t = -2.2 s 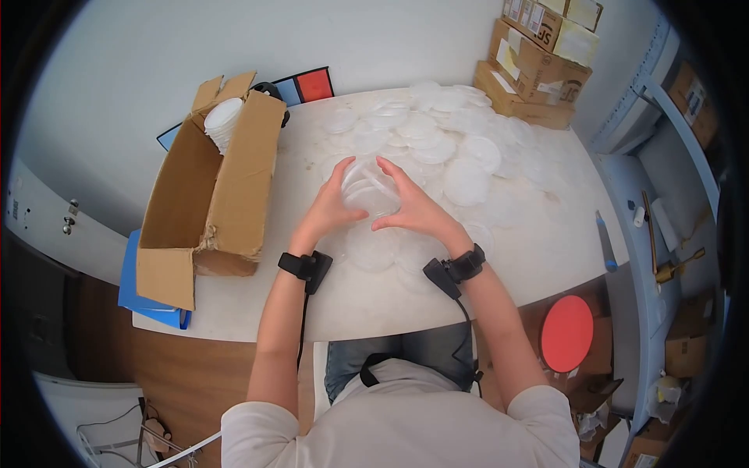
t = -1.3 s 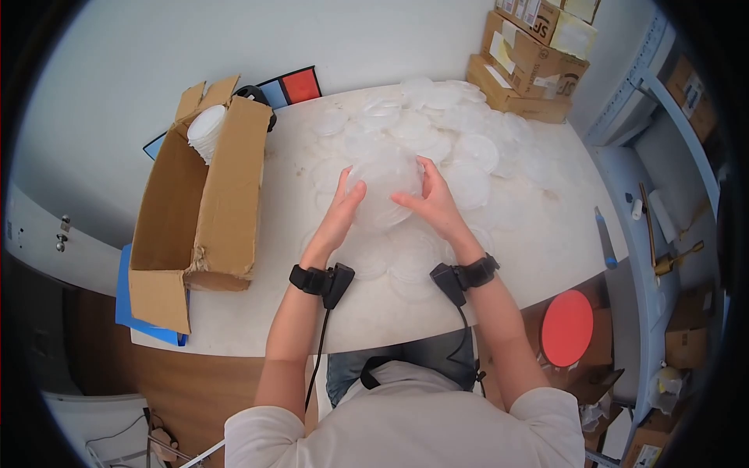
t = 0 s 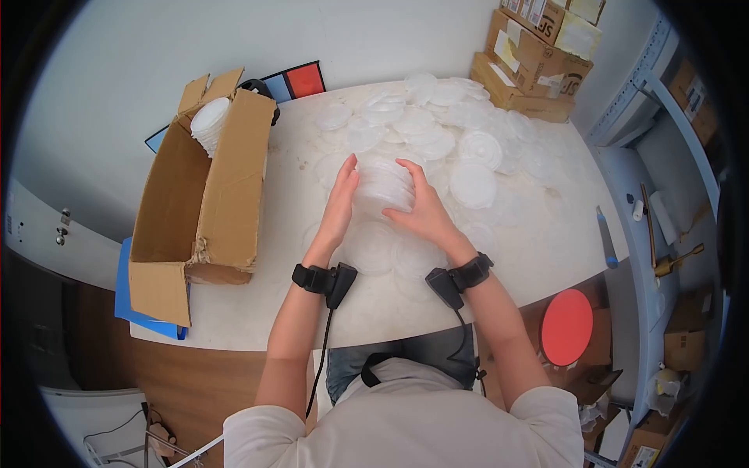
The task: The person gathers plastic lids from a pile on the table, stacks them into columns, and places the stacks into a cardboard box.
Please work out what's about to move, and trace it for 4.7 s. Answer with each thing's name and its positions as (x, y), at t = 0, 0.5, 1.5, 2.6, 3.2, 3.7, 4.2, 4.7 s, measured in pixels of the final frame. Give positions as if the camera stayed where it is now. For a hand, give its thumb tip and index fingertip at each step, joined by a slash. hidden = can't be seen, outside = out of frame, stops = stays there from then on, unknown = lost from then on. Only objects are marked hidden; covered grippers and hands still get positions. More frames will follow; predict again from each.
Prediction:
stack of clear plastic lids: (383, 187) (371, 190) (375, 200) (387, 197) (385, 199) (386, 204) (379, 202) (341, 183)
left hand: (361, 174)/(359, 158) (370, 206)/(366, 171) (371, 211)/(366, 166) (388, 208)/(374, 161) (387, 201)/(369, 166) (383, 197)/(373, 168) (387, 209)/(374, 162) (363, 189)/(335, 151)
right hand: (386, 215)/(399, 162) (383, 235)/(384, 179) (380, 234)/(395, 165) (386, 234)/(396, 164) (385, 234)/(394, 166) (382, 240)/(388, 172) (378, 247)/(387, 165) (391, 217)/(413, 150)

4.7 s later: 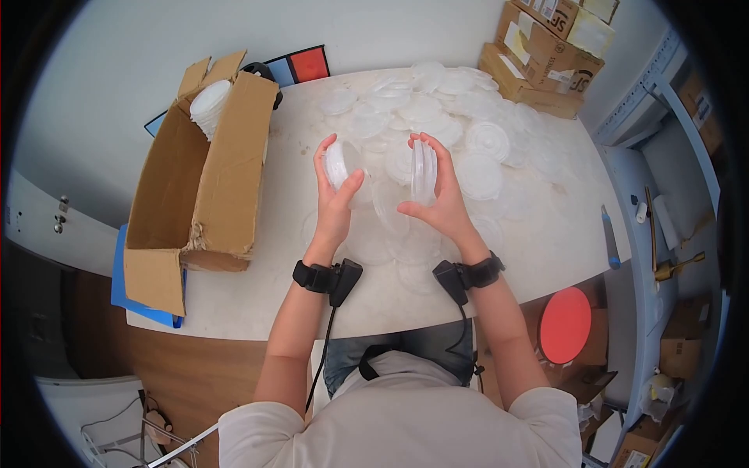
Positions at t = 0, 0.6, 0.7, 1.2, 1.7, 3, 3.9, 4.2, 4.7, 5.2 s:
stack of clear plastic lids: (344, 168) (360, 194) (351, 187) (353, 182) (394, 220) (385, 181) (381, 193) (361, 171) (266, 182) (373, 188)
left hand: (367, 175)/(339, 136) (349, 204)/(377, 159) (334, 189)/(357, 149) (344, 191)/(365, 144) (383, 249)/(419, 188) (382, 180)/(373, 150) (404, 202)/(388, 158) (350, 179)/(346, 138) (257, 193)/(241, 144) (390, 196)/(349, 149)
right hand: (396, 206)/(421, 137) (423, 176)/(426, 138) (417, 174)/(437, 134) (410, 171)/(457, 129) (426, 165)/(437, 140) (387, 207)/(411, 145) (366, 244)/(386, 158) (403, 181)/(422, 140) (379, 225)/(383, 170) (385, 236)/(393, 161)

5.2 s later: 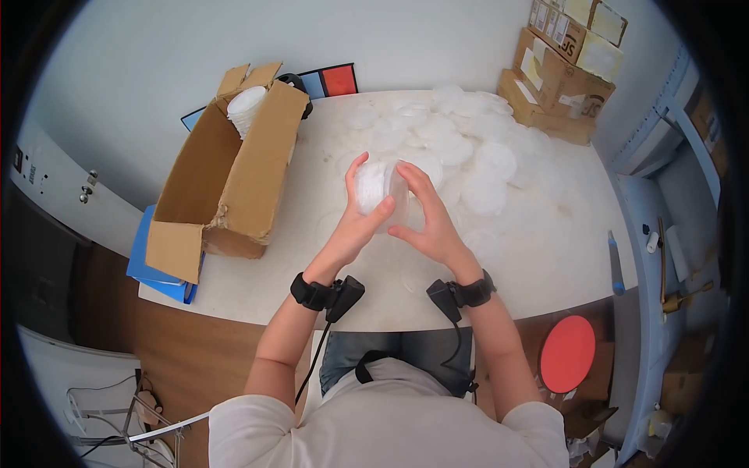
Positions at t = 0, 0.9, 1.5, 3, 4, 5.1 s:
stack of clear plastic lids: (379, 190) (210, 117) hidden (217, 220) stops
stack of clear plastic lids: hidden hidden hidden hidden (361, 254) (382, 233)
left hand: (391, 196)/(363, 156) (196, 105)/(198, 110) (259, 156)/(264, 166) (229, 220)/(233, 221) (379, 251)/(353, 208) (381, 223)/(379, 204)
right hand: (386, 233)/(398, 167) (402, 211)/(417, 162) (412, 202)/(423, 164) (418, 198)/(425, 171) (418, 301)/(405, 256) (418, 271)/(407, 262)

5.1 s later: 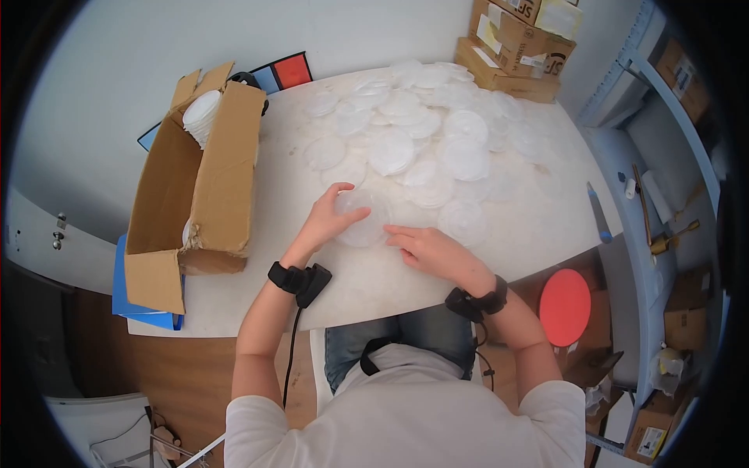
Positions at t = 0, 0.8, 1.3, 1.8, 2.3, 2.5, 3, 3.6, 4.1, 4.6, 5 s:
stack of clear plastic lids: (360, 218) (408, 204) (424, 208) (407, 200) (324, 145) (337, 155) (315, 146) (339, 171) (325, 162) (364, 152) (377, 152)
bunch of clear plastic lids: (461, 219) (462, 218) (461, 163) (456, 158) (460, 147) (461, 146) (505, 154) (435, 156) (415, 149) (471, 155) (469, 141)
left hand: (359, 207)/(352, 188) (404, 195)/(396, 180) (418, 208)/(398, 180) (402, 199)/(389, 179) (312, 137)/(308, 140) (331, 147)/(318, 150) (309, 141)/(301, 141) (333, 160)/(309, 154) (319, 152)/(309, 154) (356, 132)/(367, 137) (370, 137)/(373, 143)
right hand: (406, 250)/(393, 243) (455, 238)/(471, 199) (459, 165)/(471, 153) (454, 167)/(467, 143) (458, 149)/(471, 135) (458, 150)/(473, 138) (504, 153)/(503, 143) (429, 144)/(438, 141) (412, 141)/(419, 137) (466, 143)/(479, 143) (467, 134)/(467, 130)

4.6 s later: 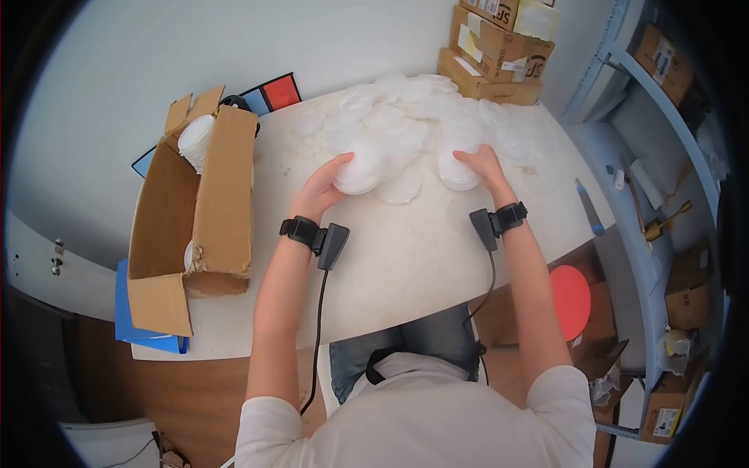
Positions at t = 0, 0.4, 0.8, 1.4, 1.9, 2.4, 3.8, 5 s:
stack of clear plastic lids: (357, 168) (369, 168) (358, 178) (351, 195) (360, 193) (361, 189) (365, 196) (360, 215)
bunch of clear plastic lids: (460, 164) (456, 151) (420, 185) (437, 193) (427, 191) (405, 204) hidden hidden
left hand: (347, 150)/(358, 153) (361, 154)/(365, 159) (346, 163)/(360, 167) (336, 180)/(355, 181) (355, 188)/(351, 180) (360, 187)/(348, 175) (322, 178)/(342, 173) (346, 202)/(330, 179)
right hand: (455, 152)/(467, 151) (454, 144)/(454, 139) (416, 175)/(417, 171) (442, 178)/(430, 170) (449, 187)/(428, 169) (412, 203)/(403, 180) (366, 222)/(383, 162) (371, 246)/(365, 178)

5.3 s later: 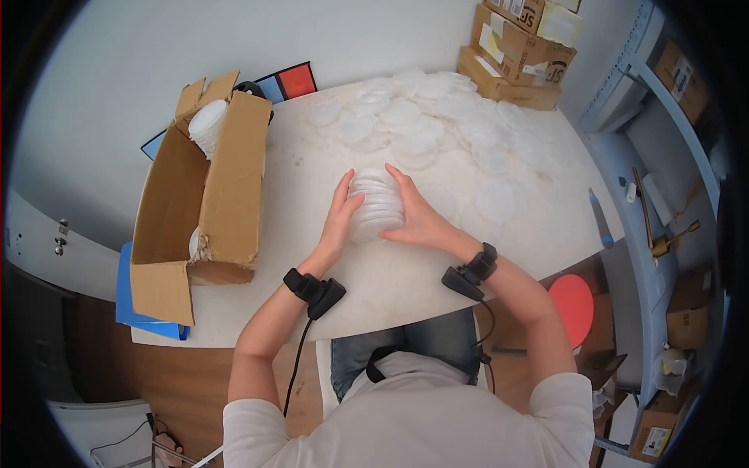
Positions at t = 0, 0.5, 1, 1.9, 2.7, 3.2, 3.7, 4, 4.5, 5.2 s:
stack of clear plastic lids: (376, 205) (377, 198) (390, 158) (374, 192) (379, 195) (376, 194) (373, 196) (380, 196) stops
left hand: (357, 192)/(346, 169) (370, 191)/(351, 163) (360, 167)/(343, 168) (370, 182)/(366, 155) (379, 196)/(370, 157) (370, 194)/(365, 158) (364, 190)/(367, 164) (378, 202)/(370, 162) (382, 205)/(376, 163) (382, 204)/(371, 158)
right hand: (384, 235)/(388, 165) (384, 234)/(385, 166) (388, 190)/(404, 136) (381, 238)/(380, 158) (387, 231)/(388, 162) (388, 227)/(391, 161) (388, 233)/(381, 175) (388, 227)/(390, 165) stops

